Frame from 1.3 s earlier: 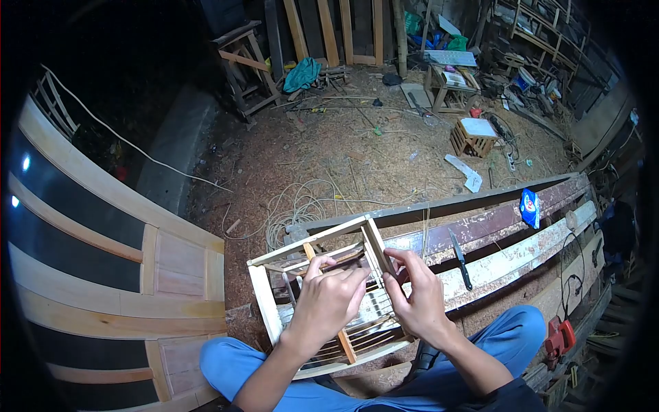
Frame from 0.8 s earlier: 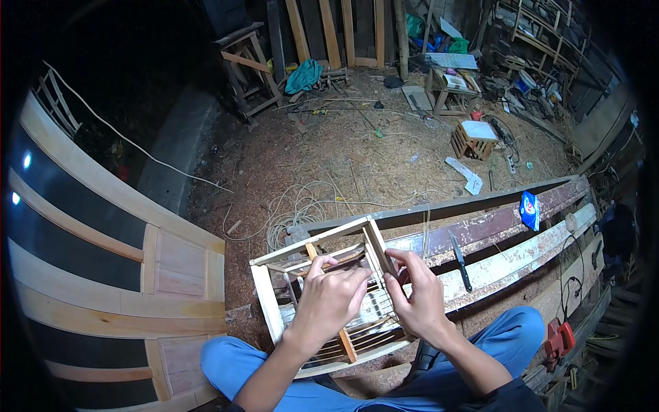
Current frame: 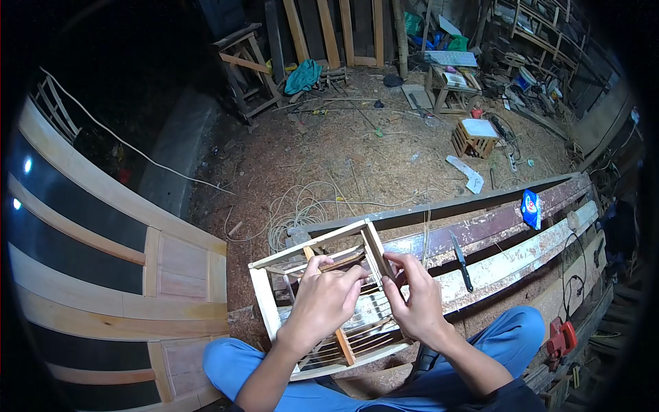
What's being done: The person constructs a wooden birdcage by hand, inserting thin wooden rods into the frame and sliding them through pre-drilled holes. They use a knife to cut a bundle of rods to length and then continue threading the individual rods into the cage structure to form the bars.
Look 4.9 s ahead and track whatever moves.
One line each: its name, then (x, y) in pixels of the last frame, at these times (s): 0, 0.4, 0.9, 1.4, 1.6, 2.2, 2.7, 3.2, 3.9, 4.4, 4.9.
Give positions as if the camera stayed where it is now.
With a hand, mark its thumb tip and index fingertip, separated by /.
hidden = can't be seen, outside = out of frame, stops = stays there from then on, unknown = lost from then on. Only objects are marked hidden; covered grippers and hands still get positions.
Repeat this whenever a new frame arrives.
wooden birdcage frame: (329, 300) (329, 300) (329, 299) (333, 300) (335, 300) (336, 299) (335, 299) (340, 297) (336, 286) (334, 285) (330, 288)
left hand: (361, 279)/(363, 273) (363, 277)/(365, 274) (363, 279)/(365, 270) (304, 296)/(304, 291) (298, 300)/(300, 296) (300, 301)/(298, 296) (285, 290)/(282, 272) (280, 270)/(287, 261) (296, 280)/(293, 266) (304, 284)/(299, 269) (339, 293)/(333, 270)
right hand: (387, 277)/(387, 252) (385, 278)/(387, 253) (387, 278)/(388, 254) (362, 293)/(350, 278) (348, 286)/(339, 280) (356, 287)/(336, 280) (351, 280)/(342, 264) (395, 277)/(382, 263) (385, 271)/(380, 251) (382, 275)/(382, 247) (382, 279)/(383, 249)

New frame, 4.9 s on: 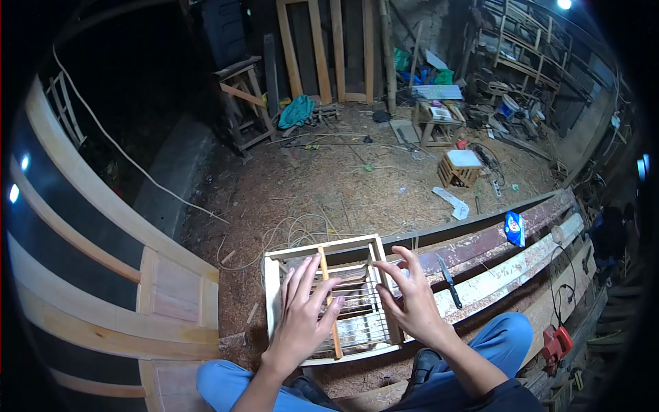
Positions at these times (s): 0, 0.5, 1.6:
left hand: (341, 299)/(335, 280) (434, 321)/(437, 297) (409, 297)/(406, 298)
right hand: (378, 287)/(377, 261) (444, 283)/(441, 253) (417, 283)/(418, 282)

